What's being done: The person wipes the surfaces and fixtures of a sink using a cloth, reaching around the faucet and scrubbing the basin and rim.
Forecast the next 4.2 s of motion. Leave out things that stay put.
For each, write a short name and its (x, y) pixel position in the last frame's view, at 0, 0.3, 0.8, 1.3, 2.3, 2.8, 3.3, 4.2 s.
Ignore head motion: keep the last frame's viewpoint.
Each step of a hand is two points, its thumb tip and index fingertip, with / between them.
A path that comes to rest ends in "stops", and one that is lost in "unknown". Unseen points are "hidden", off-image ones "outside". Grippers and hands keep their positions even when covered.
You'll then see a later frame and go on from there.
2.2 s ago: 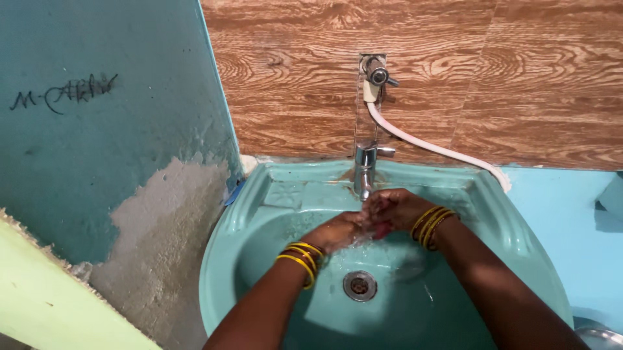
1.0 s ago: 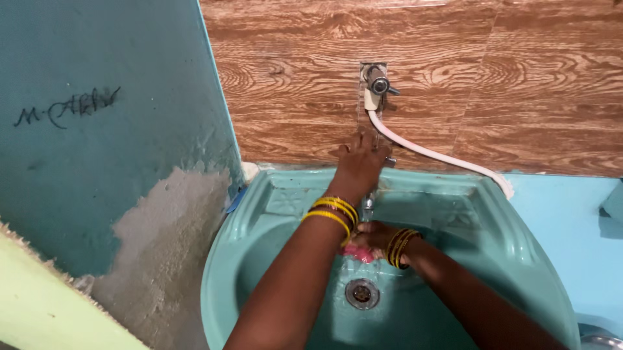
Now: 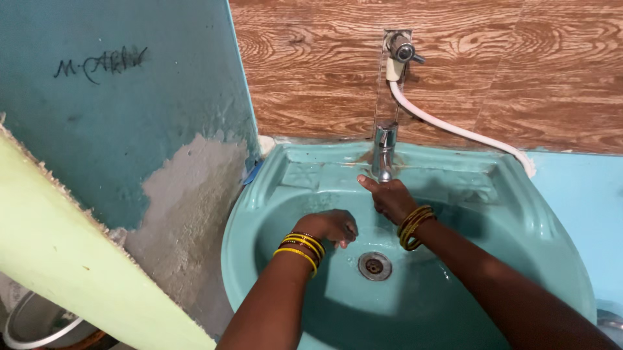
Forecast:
pink and peach cloth: hidden hidden hidden (388, 205) hidden hidden (360, 197) (364, 207)
left hand: (348, 242)/(351, 240) (351, 242)/(353, 237) (349, 240)/(351, 236) (341, 223)/(341, 223) (342, 231)/(343, 231) (346, 228)/(350, 227) (357, 210)/(359, 199) (352, 189)/(349, 178)
right hand: (362, 178)/(383, 205) (363, 191)/(368, 191) (353, 198)/(364, 212) (373, 185)/(370, 194) (355, 197)/(369, 211) (355, 202)/(366, 213) (366, 203)/(360, 184) (372, 219)/(363, 210)

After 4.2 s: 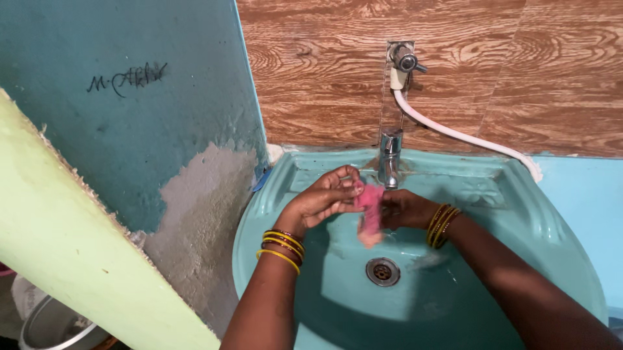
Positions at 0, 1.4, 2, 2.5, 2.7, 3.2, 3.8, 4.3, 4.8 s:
pink and peach cloth: (370, 211) (363, 225) (385, 218) (312, 185) (328, 173) (372, 177) (310, 174) (362, 198) (348, 257)
left hand: (358, 193)/(355, 183) (371, 209)/(374, 199) (345, 178)/(351, 169) (313, 150)/(316, 160) (329, 184)/(318, 176) (379, 202)/(369, 178) (328, 189)/(318, 175) (337, 223)/(361, 209) (336, 272)/(352, 264)
right hand: (378, 223)/(369, 214) (385, 190)/(379, 193) (390, 183)/(383, 180) (391, 188)/(386, 181) (382, 227)/(380, 220) (390, 249)/(382, 236) (396, 242)/(391, 232) (397, 242)/(392, 231) (397, 237)/(392, 226)

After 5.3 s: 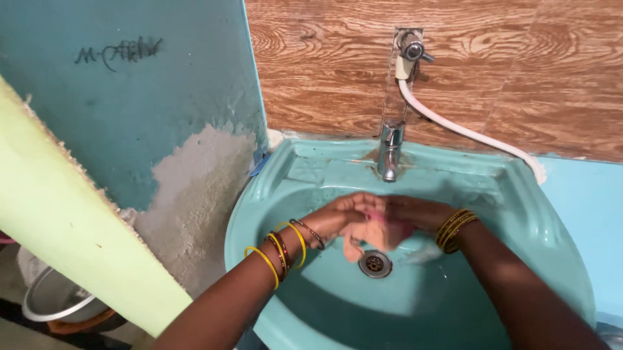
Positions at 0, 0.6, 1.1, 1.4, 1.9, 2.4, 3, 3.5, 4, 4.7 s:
pink and peach cloth: (376, 232) (467, 176) (388, 189) (360, 178) (415, 184) (387, 228) (400, 238) (408, 125) (406, 132) (392, 165)
left hand: (368, 219)/(383, 205) (338, 182)/(338, 166) (334, 185)/(334, 170) (333, 189)/(335, 174) (333, 189)/(336, 179) (384, 147)/(394, 141) (397, 147)/(404, 140) (358, 157)/(360, 139) (350, 176)/(355, 165) (348, 183)/(354, 175)
right hand: (377, 211)/(369, 212) (441, 180)/(444, 176) (402, 208)/(381, 201) (361, 195)/(350, 178) (418, 182)/(407, 187) (394, 224)/(401, 234) (394, 230)/(405, 241) (412, 135)/(402, 123) (415, 143)/(403, 128) (397, 172)/(386, 169)

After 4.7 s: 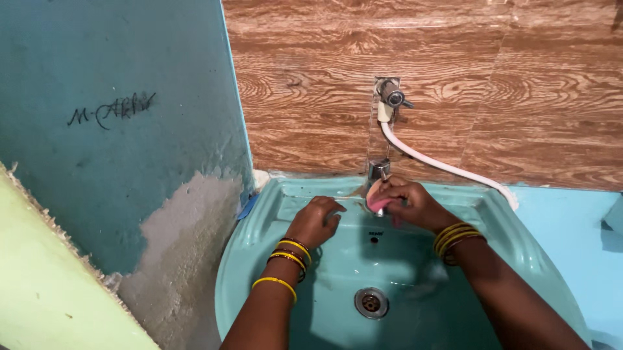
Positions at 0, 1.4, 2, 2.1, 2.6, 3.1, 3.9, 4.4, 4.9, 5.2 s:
pink and peach cloth: (380, 199) (437, 132) (382, 106) (386, 107) (409, 103) (399, 136) (380, 158) (396, 125) (488, 179) (464, 200)
right hand: (385, 206)/(373, 203) (455, 107)/(447, 114) (382, 112)/(374, 108) (392, 122)/(382, 112) (413, 110)/(418, 97) (410, 148)/(408, 135) (383, 152)/(381, 148) (398, 123)/(396, 118) (488, 183)/(495, 179) (464, 208)/(473, 202)

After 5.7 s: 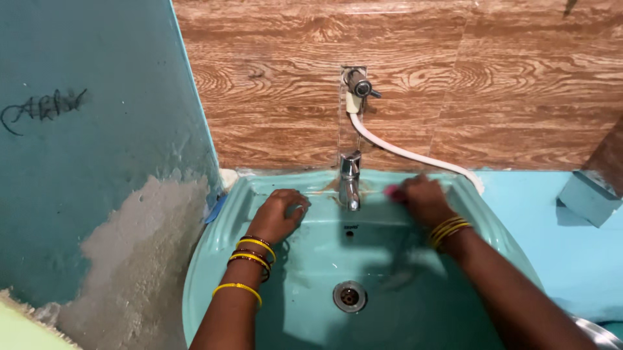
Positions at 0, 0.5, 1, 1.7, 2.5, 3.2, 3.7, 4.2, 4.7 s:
pink and peach cloth: (394, 192) (369, 207) hidden hidden (336, 205) (346, 243) (241, 201) (240, 179) (299, 178)
left hand: (302, 211)/(305, 204) (299, 204)/(302, 198) (276, 187)/(275, 177) (231, 165)/(232, 156) (266, 187)/(265, 179) (343, 248)/(346, 245) (250, 215)/(247, 206) (250, 187)/(253, 188) (301, 191)/(302, 180)
right hand: (404, 199)/(406, 197) (373, 215)/(362, 206) (277, 219)/(269, 211) (268, 210)/(255, 201) (332, 226)/(338, 220) (358, 214)/(351, 204) (353, 253)/(340, 234) (349, 293)/(333, 271) (354, 297)/(339, 275)

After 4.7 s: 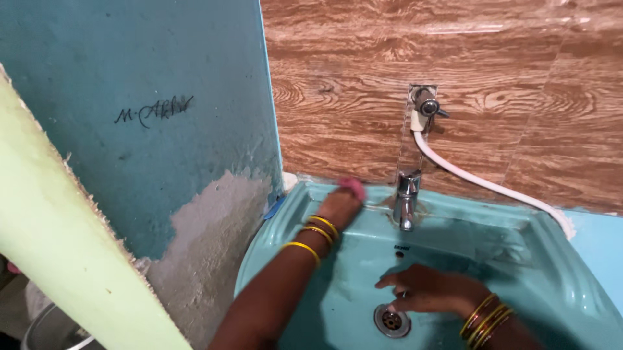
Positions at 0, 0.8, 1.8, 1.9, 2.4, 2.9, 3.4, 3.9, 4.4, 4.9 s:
pink and peach cloth: (351, 189) (384, 209) (289, 224) (295, 221) (323, 235) (352, 250) (330, 263) (335, 272) (339, 280) outside
left hand: (351, 201)/(354, 191) (381, 233)/(396, 222) (282, 233)/(285, 231) (292, 229)/(291, 229) (332, 217)/(328, 214) (346, 257)/(357, 256) (327, 262)/(334, 260) (466, 283)/(460, 279) (339, 284)/(340, 277) outside
right hand: (391, 310)/(379, 287) (392, 313)/(382, 293) (394, 301)/(382, 283) (393, 304)/(378, 286) (397, 298)/(388, 278) (404, 297)/(396, 278) (424, 247)/(413, 224) (442, 213)/(439, 201) (432, 232)/(427, 222) (400, 266)/(393, 256)

